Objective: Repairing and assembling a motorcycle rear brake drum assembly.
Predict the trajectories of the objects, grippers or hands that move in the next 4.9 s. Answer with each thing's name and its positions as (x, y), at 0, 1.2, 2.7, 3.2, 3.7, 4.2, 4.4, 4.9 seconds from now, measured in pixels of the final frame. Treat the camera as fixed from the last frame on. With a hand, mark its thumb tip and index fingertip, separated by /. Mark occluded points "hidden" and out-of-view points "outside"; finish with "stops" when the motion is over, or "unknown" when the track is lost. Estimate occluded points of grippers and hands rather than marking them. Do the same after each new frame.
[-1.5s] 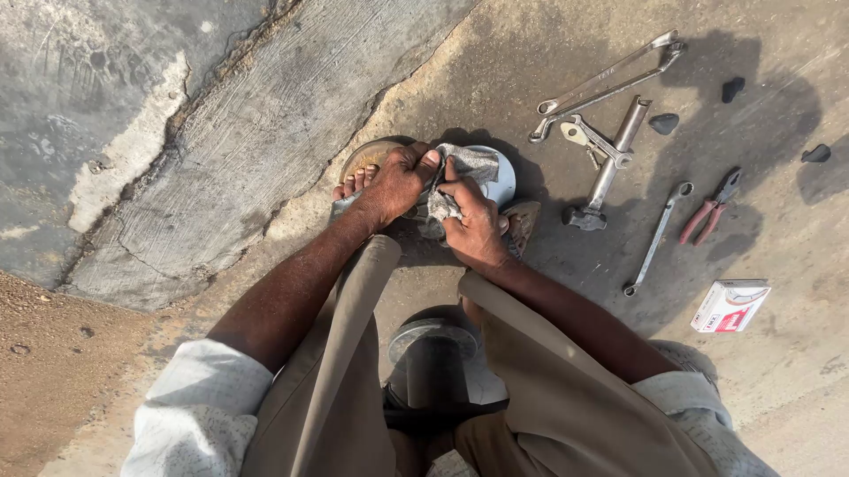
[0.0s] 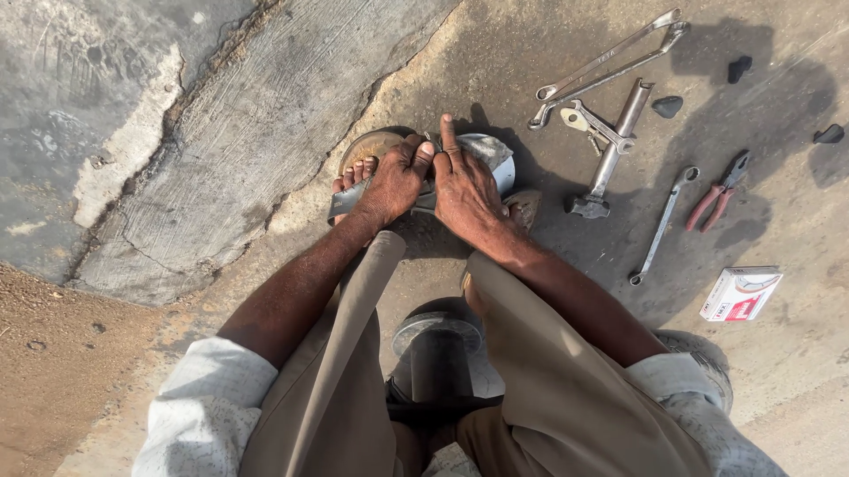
silver brake backing plate with lever arm: (478, 170) (456, 177) (466, 167) stops
dirty grey rag: (478, 152) (491, 157) (556, 241) (570, 258) stops
steel ring spanner: (663, 227) (663, 227) (663, 227) (678, 210) (668, 217) (471, 166) (472, 177) (473, 176)
left hand: (429, 144)/(428, 146) (434, 142)/(425, 150) (445, 149)/(439, 143) (455, 144)/(439, 133) (441, 156)/(442, 143) (440, 171)/(446, 139) (437, 170)/(449, 142) (414, 176)/(437, 145)
right hand: (446, 182)/(444, 165) (475, 189)/(479, 187) (582, 196)/(586, 201) (645, 208)/(660, 202) (633, 244)/(640, 242) (488, 204)/(490, 177) (484, 207)/(482, 184) (496, 208)/(482, 184)

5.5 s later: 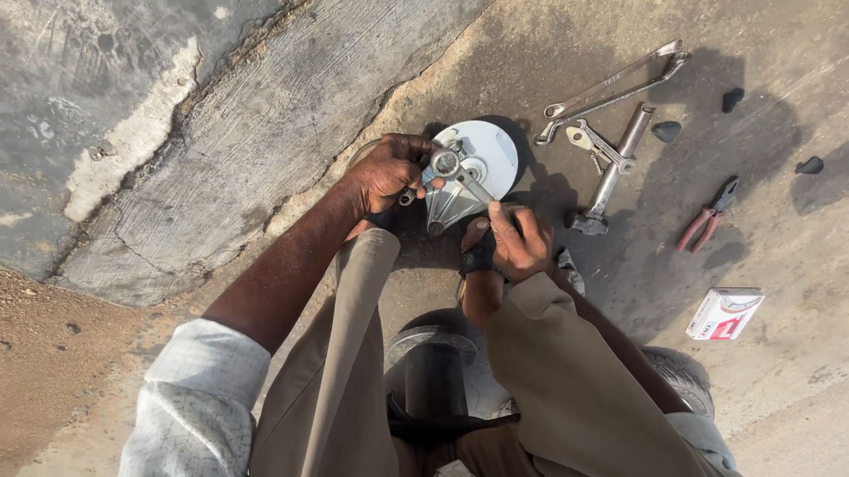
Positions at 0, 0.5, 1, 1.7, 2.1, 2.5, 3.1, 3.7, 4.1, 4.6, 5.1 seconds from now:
silver brake backing plate with lever arm: (472, 171) (473, 170) (471, 172) (475, 170) (466, 166) (462, 168) (460, 179) (458, 190) (460, 185) stops
steel ring spanner: (482, 195) (472, 172) (470, 175) (471, 179) (522, 155) (486, 146) (477, 145) (486, 148) (498, 151) (511, 158) (461, 171)
left hand: (421, 186)/(446, 156) (417, 183)/(442, 150) (421, 186)/(446, 153) (423, 189)/(448, 152) (440, 163)/(436, 154) (440, 155)/(429, 157) (440, 169)/(427, 162) (436, 184)/(420, 167) (437, 174)/(424, 167) stops
right hand: (493, 219)/(482, 198) (493, 218)/(485, 191) (497, 214)/(485, 186) (494, 218)/(484, 188) (522, 202)/(531, 179) (503, 184)/(503, 169) (498, 171)/(494, 164) (505, 176)/(500, 172) (510, 183)/(509, 178) (528, 187)/(524, 187) (486, 191)/(486, 189)

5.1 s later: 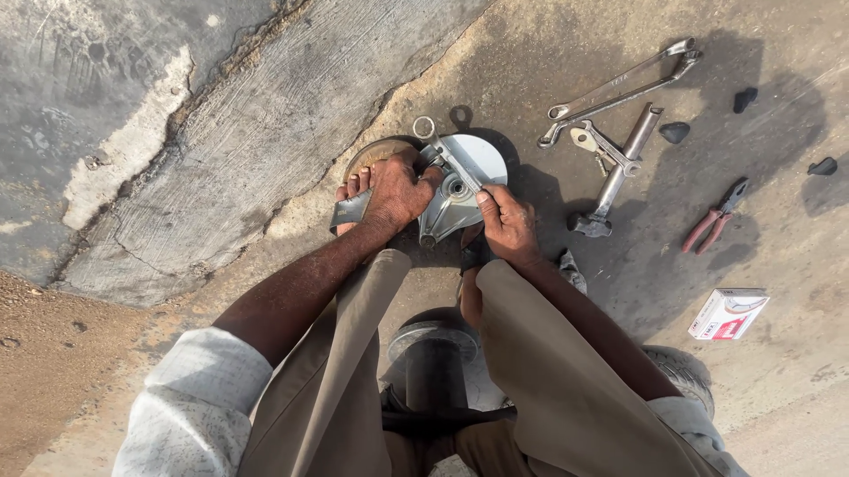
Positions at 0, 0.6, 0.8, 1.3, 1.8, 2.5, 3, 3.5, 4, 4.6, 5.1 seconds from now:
steel ring spanner: (460, 172) (472, 164) (481, 157) (560, 143) (555, 148) stops
right hand: (486, 193)/(486, 190) (489, 190)/(487, 188) (492, 189)/(491, 186) (539, 168)/(559, 153) (448, 176)/(455, 165) stops

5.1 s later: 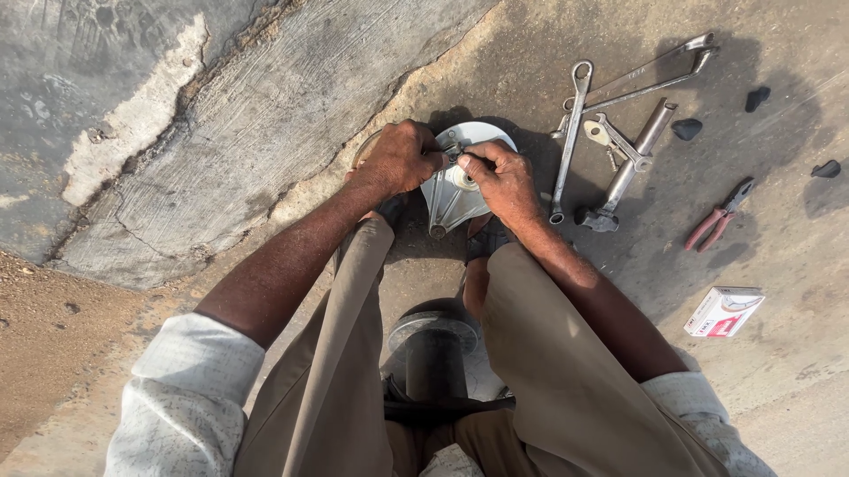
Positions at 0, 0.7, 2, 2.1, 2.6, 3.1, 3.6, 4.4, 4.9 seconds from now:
steel ring spanner: (569, 142) (569, 142) (565, 135) (567, 134) (513, 138) (450, 139) (465, 126) (596, 112) (596, 112)
left hand: (438, 162)/(433, 155) (442, 163)/(431, 157) (445, 166)/(432, 141) (445, 168)/(432, 143) (431, 161)/(419, 153) (428, 164)/(411, 159) (425, 164)/(413, 153) (414, 175)/(411, 147) (410, 186)/(407, 154)
right hand: (461, 162)/(462, 157) (457, 158)/(462, 152) (548, 196)/(567, 178) (546, 191)/(564, 180) (519, 198)/(520, 192) (470, 195)/(479, 183) (477, 180)/(485, 167) (507, 184)/(526, 157) (482, 189)/(518, 140)

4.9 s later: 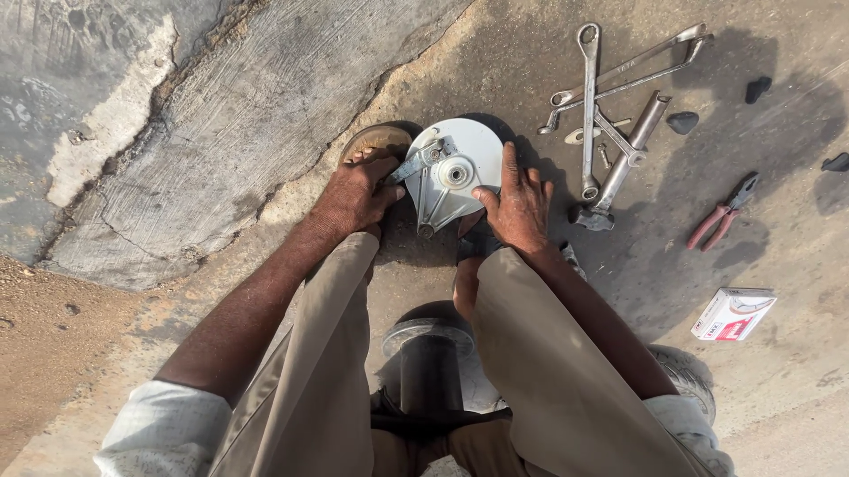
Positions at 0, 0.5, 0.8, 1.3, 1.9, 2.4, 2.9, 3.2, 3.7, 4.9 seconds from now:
silver brake backing plate with lever arm: (455, 172) (457, 172) (456, 173) (455, 174) (462, 176) (459, 178) (467, 164) (472, 162) (460, 161) (460, 148)
dirty grey rag: (572, 258) (572, 258) (572, 258) (572, 258) (572, 258) (572, 258) (532, 228) (502, 205) (435, 154) (425, 179)
left hand: (400, 196)/(397, 163) (397, 198)/(376, 161) (392, 212)/(380, 192) (428, 249)/(417, 225) (401, 206)/(385, 179) (396, 203)/(393, 178) (411, 175)/(404, 127) (415, 180)/(401, 130) (412, 165)/(410, 135) (386, 171)/(396, 131)
right hand: (477, 195)/(512, 144) (478, 192)/(514, 147) (477, 192)/(511, 151) (479, 192)/(509, 158) (483, 194)/(512, 160) (489, 183)/(503, 165) (580, 202)/(588, 191) (559, 273)/(570, 263) (438, 162)/(435, 129) (438, 189)/(448, 149)

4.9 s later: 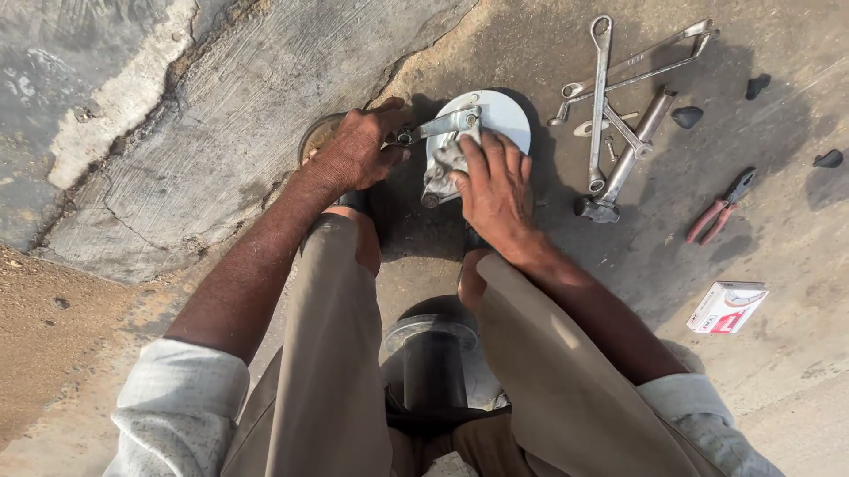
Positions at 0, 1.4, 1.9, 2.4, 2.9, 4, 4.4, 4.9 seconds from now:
silver brake backing plate with lever arm: (478, 136) (494, 151) (487, 89) (491, 89) (492, 97) (499, 105) (494, 99) (497, 121)
dirty grey rag: (447, 164) (524, 194) (526, 83) (474, 136) (507, 172) (512, 199) (561, 235) (561, 235)
small steel bolt: (610, 148) (610, 148) (610, 148) (610, 148) (610, 148) (610, 148) (610, 148) (576, 175)
left hand: (403, 159)/(414, 118) (464, 153)/(465, 111) (452, 129)/(451, 114) (452, 96)/(430, 80) (462, 110)/(439, 77) (463, 131)/(440, 76) (468, 133)/(432, 72) (473, 181)/(471, 127)
right hand: (454, 177)/(466, 137) (532, 172)/(537, 159) (523, 59)/(531, 36) (476, 133)/(494, 97) (520, 181)/(518, 154) (522, 212)/(515, 193) (608, 184)/(616, 170) (571, 174)/(575, 163)

